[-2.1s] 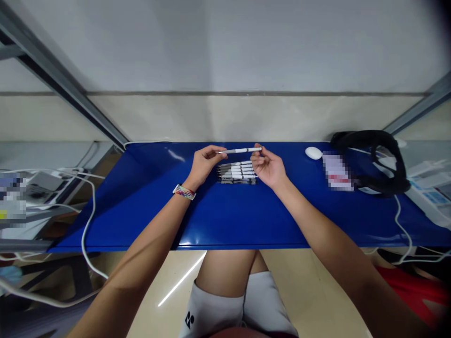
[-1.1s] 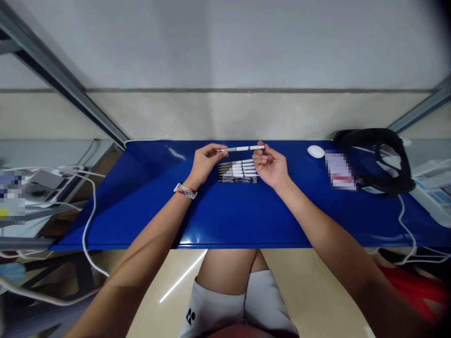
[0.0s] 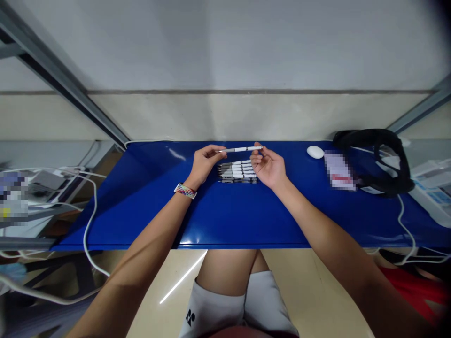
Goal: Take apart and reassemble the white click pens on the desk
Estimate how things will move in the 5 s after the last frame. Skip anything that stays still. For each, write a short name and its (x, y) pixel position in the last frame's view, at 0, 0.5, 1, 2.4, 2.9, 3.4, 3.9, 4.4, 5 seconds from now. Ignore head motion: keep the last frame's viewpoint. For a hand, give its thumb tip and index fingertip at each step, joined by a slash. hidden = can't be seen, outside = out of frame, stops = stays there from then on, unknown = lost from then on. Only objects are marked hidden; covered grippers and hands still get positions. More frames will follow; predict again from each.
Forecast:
white click pen: (240, 149) (240, 150) (240, 149) (241, 150) (241, 150) (240, 150) (240, 150) (237, 150) (237, 159)
left hand: (227, 153)/(226, 150) (227, 153)/(226, 150) (228, 153)/(226, 150) (227, 153)/(227, 150) (228, 154)/(227, 151) (227, 153)/(226, 151) (227, 153)/(226, 151) (225, 153)/(224, 149) (224, 159)/(227, 159)
right hand: (260, 147)/(258, 144) (263, 146)/(259, 144) (261, 145)/(259, 142) (262, 145)/(259, 144) (263, 147)/(260, 143) (261, 145)/(258, 144) (261, 144)/(258, 144) (254, 149)/(253, 146) (251, 160)/(242, 155)

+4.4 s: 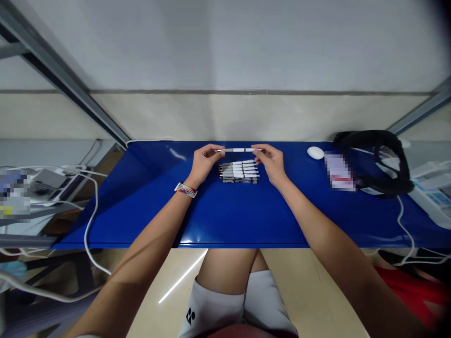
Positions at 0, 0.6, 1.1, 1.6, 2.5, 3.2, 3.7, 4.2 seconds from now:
white click pen: (238, 150) (238, 159) stops
left hand: (226, 153)/(225, 149) (225, 159)/(227, 159) (224, 159)/(228, 160) (226, 152)/(231, 155) (230, 158)/(234, 162) (227, 156)/(231, 161) (223, 154)/(228, 159) (220, 154)/(225, 157)
right hand: (255, 149)/(253, 146) (251, 160)/(243, 155) (251, 162)/(243, 156) (248, 159)/(243, 152) (245, 163)/(240, 159) (246, 163)/(241, 159) (241, 170)/(238, 173) (233, 191)/(234, 189)

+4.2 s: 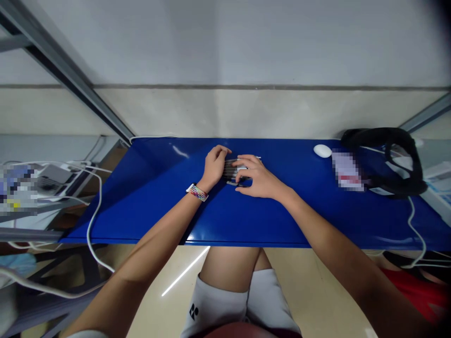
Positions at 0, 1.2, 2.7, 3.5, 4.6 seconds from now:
clear gray gel pen: (242, 184) (242, 152) (242, 151) stops
left hand: (225, 151)/(230, 155) (237, 152)/(234, 151) (232, 147)/(232, 159) (234, 148)/(233, 157) (231, 151)/(230, 148)
right hand: (237, 189)/(238, 187) (259, 148)/(258, 150) (258, 149)/(256, 147) (259, 150)/(259, 147) (262, 146)/(262, 145)

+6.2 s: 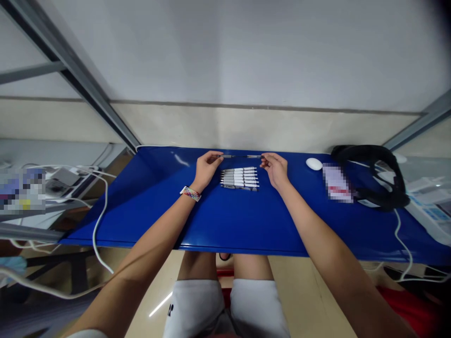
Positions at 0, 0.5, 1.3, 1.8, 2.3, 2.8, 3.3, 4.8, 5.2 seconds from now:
clear gray gel pen: (235, 156) (233, 155) (239, 161) stops
left hand: (223, 158)/(223, 155) (222, 158)/(222, 154) (228, 161)/(227, 162) (229, 164)/(230, 157) (229, 163)/(232, 157) (231, 163)/(231, 164) stops
right hand: (264, 156)/(263, 156) (265, 155)/(264, 156) (257, 159)/(256, 157) stops

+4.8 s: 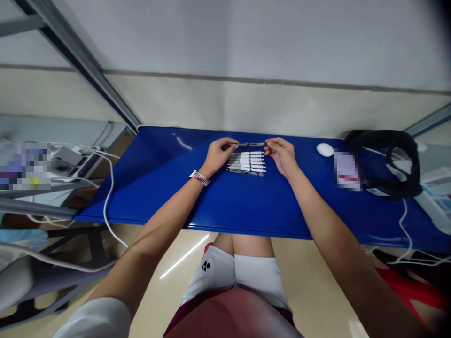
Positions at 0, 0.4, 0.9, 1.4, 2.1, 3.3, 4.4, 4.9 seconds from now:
clear gray pen cap: (259, 144) (259, 145) (268, 138) (271, 142) (270, 142) (276, 145) stops
right hand: (267, 143)/(267, 142) (267, 143)/(268, 144) (273, 137)/(264, 138) (272, 138)/(266, 137) (275, 138)/(268, 134) stops

